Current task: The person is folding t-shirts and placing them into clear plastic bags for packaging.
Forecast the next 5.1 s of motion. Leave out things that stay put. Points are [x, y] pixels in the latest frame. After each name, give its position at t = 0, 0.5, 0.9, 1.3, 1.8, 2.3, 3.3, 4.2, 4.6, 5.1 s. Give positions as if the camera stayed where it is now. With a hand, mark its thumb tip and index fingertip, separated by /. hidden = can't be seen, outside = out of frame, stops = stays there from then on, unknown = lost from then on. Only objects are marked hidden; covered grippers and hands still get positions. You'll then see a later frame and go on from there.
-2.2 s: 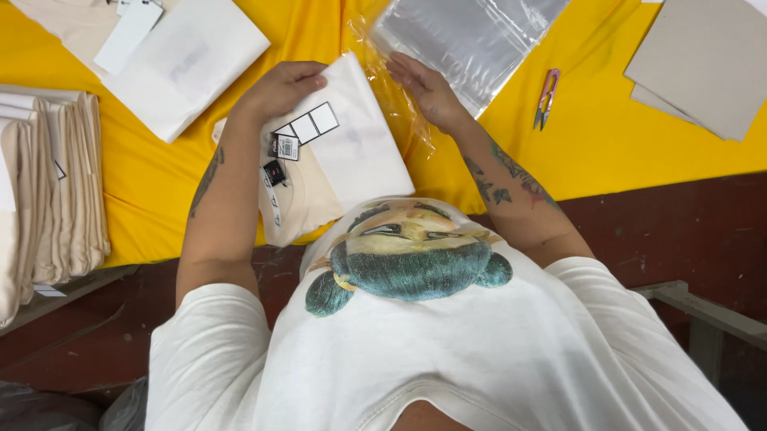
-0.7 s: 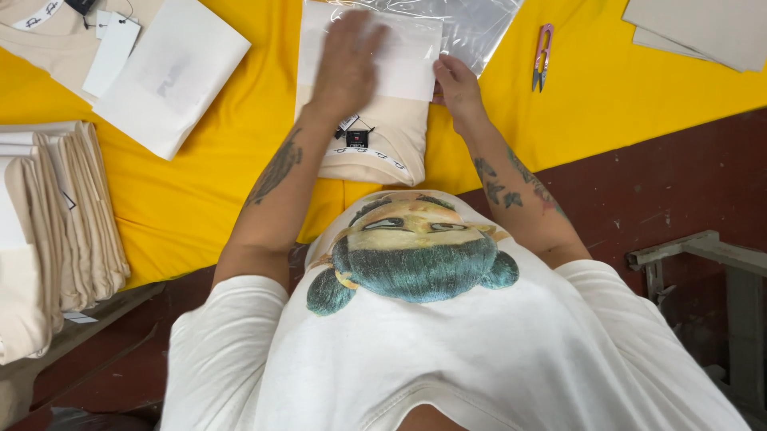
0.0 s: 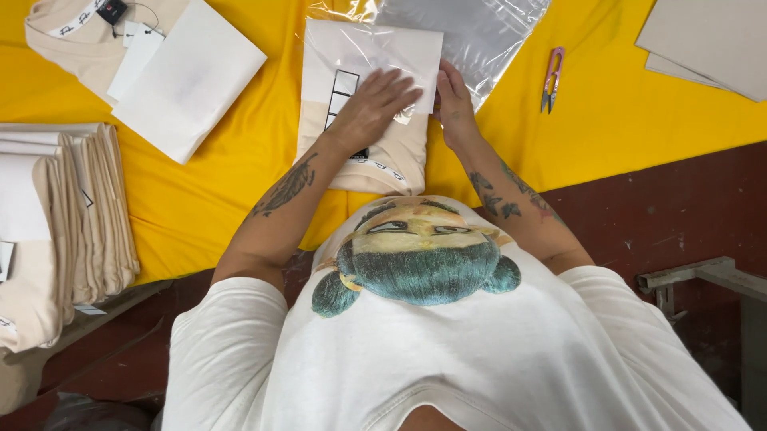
folded beige t-shirt with white paper and tags: [368, 105] [363, 108] [359, 110] [361, 109] [363, 110] [369, 116] [357, 129] [362, 140] [346, 124] [341, 119]
clear plastic bag: [378, 42] [376, 26] [372, 51] [372, 43] [371, 48] [378, 52] [351, 68] [359, 112] [360, 100] [358, 97]
left hand: [391, 100]/[419, 87] [398, 12]/outside [394, 87]/[418, 68] [335, 60]/[345, 33] [297, 28]/[302, 28] [312, 90]/[312, 99] [296, 109]/[294, 115] [316, 203]/[288, 195] [270, 166]/[262, 155] [322, 180]/[325, 175]
right hand: [437, 72]/[434, 62] [413, 76]/[407, 57] [413, 75]/[407, 61] [414, 74]/[411, 52] [403, 87]/[407, 57] [416, 86]/[444, 51] [408, 98]/[411, 98] [402, 164]/[405, 158] [385, 129]/[387, 130] [370, 164]/[377, 164]

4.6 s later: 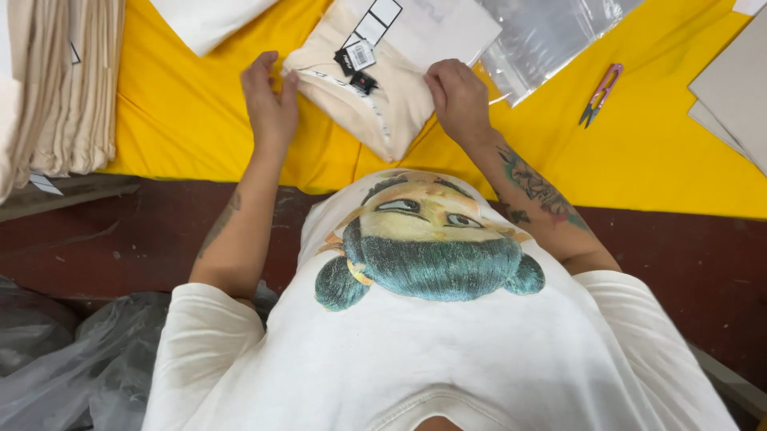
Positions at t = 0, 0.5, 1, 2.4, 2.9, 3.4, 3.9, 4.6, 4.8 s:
folded beige t-shirt with white paper and tags: [389, 57] [384, 52] [382, 46] [383, 38] [391, 22] [437, 5] [396, 8] outside outside
clear plastic bag: [413, 36] [411, 32] [410, 31] [416, 18] [417, 12] [447, 13] [402, 23] [394, 12] [404, 22]
left hand: [294, 77]/[288, 62] [342, 113]/[346, 110] [354, 108]/[352, 98] [323, 78]/[309, 61] [360, 88]/[356, 71] [400, 66]/[399, 44] [319, 9]/[347, 1] [431, 70]/[444, 26] [428, 63]/[461, 45]
right hand: [429, 77]/[430, 80] [399, 112]/[407, 113] [390, 98]/[402, 100] [390, 81]/[395, 85] [363, 84]/[365, 76] [355, 94]/[360, 94] [339, 135]/[345, 132] [426, 73]/[419, 86] [435, 101]/[433, 115]

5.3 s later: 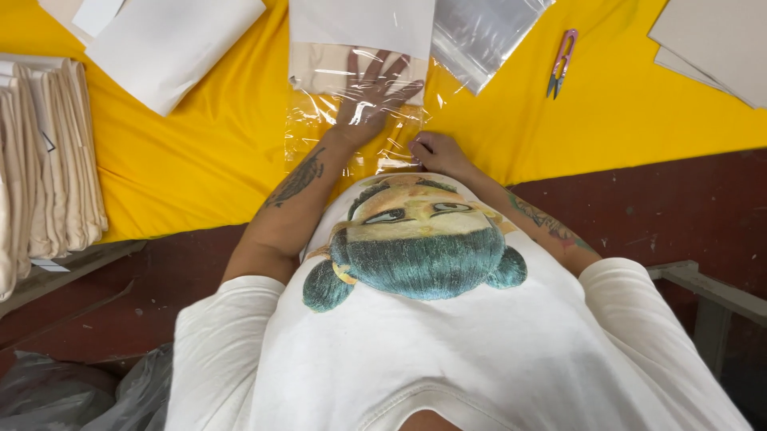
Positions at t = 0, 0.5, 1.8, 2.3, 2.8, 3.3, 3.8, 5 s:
folded beige t-shirt with white paper and tags: [362, 24] [360, 41] [379, 37] [353, 28] [355, 59] [340, 57] [335, 63] [328, 71]
clear plastic bag: [360, 57] [354, 63] [370, 57] [352, 57] [352, 83] [338, 81] [338, 86] [336, 94]
left hand: [403, 102]/[425, 81] [325, 102]/[310, 75] [289, 52]/[283, 53] [305, 112]/[306, 106] [340, 155]/[342, 143] [336, 139]/[336, 138] [339, 180]/[338, 179] [273, 260]/[277, 263]
right hand: [409, 143]/[413, 157] [379, 135]/[387, 117] [371, 134]/[358, 101] [394, 133]/[386, 100] [390, 127]/[389, 103] [364, 94]/[356, 61] [365, 101]/[355, 59] [372, 98]/[355, 63]

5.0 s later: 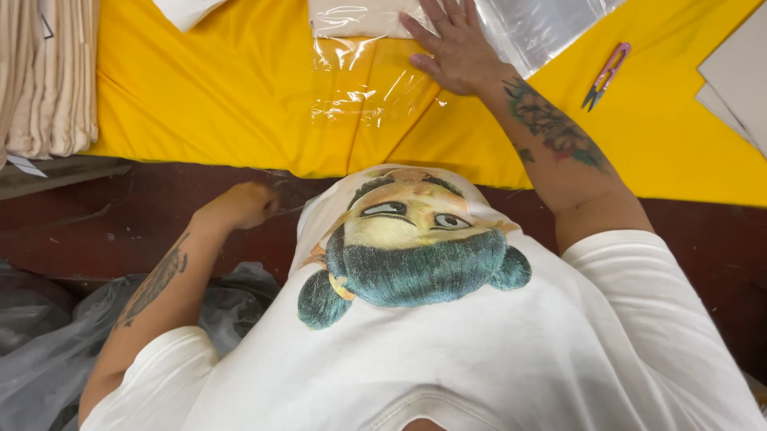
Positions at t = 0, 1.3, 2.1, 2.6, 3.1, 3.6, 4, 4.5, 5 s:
folded beige t-shirt with white paper and tags: [372, 14] outside outside outside outside outside outside outside outside
clear plastic bag: [374, 42] [397, 12] [403, 5] [394, 12] [402, 3] [396, 15] [396, 15] outside outside
left hand: [268, 205]/[271, 209] [435, 24]/outside [429, 38]/[447, 21] [335, 85]/[346, 57] [336, 55]/[349, 40] [321, 95]/[332, 89] [341, 92]/[357, 82] [330, 21]/[336, 31] [325, 2]/[320, 18]
right hand: [411, 56]/[402, 13] [460, 110]/[454, 130] [444, 97]/[443, 94] [471, 60]/[455, 60] [485, 41]/[467, 39] [445, 100]/[441, 91] [464, 87]/[451, 81] [480, 35]/[469, 43] [476, 17]/[474, 35]

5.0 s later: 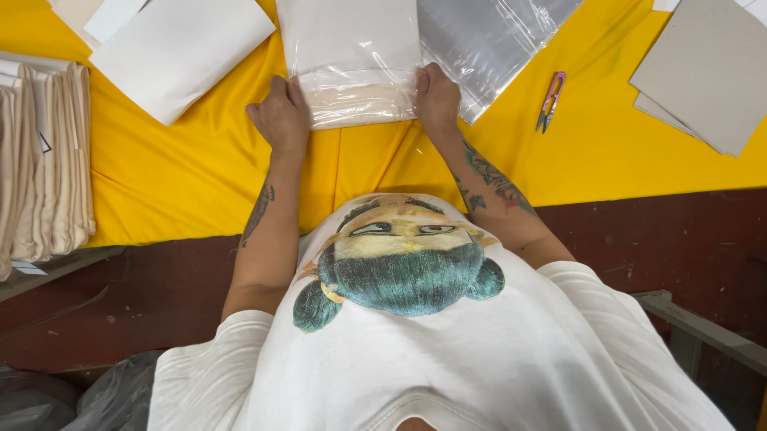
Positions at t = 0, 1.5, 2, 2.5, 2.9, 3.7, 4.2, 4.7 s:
folded beige t-shirt with white paper and tags: [351, 48] [350, 17] hidden hidden hidden hidden hidden hidden
clear plastic bag: [352, 54] [350, 21] hidden hidden hidden hidden hidden hidden
folded beige t-shirt with white paper and tags: [162, 38] [162, 38] [162, 38] [162, 38] [162, 38] [147, 28] [138, 33] outside
clear plastic bag: hidden hidden [434, 42] [419, 49] [423, 81] [502, 14] outside [329, 72]
left hand: [290, 80]/[287, 93] [320, 85]/[336, 64] outside [338, 50]/[320, 37] [345, 91]/[345, 71] [188, 92]/[181, 30] [134, 56]/[95, 55] [168, 73]/[163, 96]
right hand: [424, 69]/[426, 84] [395, 82]/[391, 54] [408, 117]/[423, 88] [390, 109]/[393, 110] [369, 102]/[365, 85] outside outside [206, 50]/[225, 64]

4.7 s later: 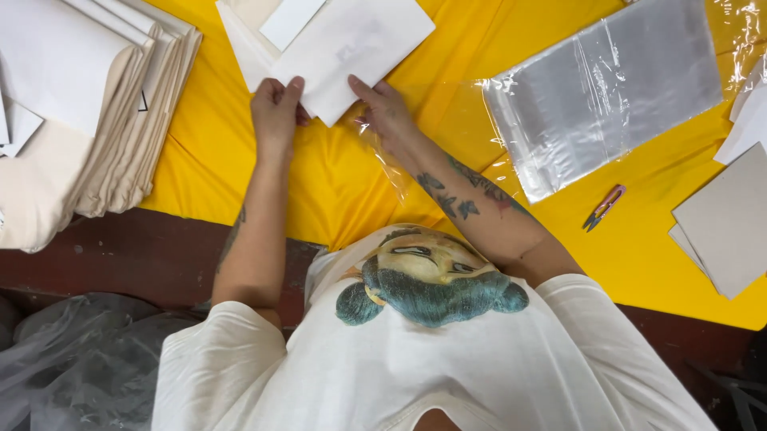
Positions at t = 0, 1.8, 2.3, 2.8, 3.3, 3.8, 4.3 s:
folded beige t-shirt with white paper and tags: [318, 36] [425, 198] [456, 216] [445, 217] [447, 220] [458, 184] [493, 199]
clear plastic bag: [449, 132] hidden [544, 143] [532, 151] [552, 144] [520, 117] [500, 119]
left hand: [295, 77]/[282, 96] [446, 123]/[433, 104] [466, 149]/[482, 125] [458, 147]/[471, 119] [449, 139]/[470, 89] [440, 102]/[454, 83] [430, 122]/[432, 97]

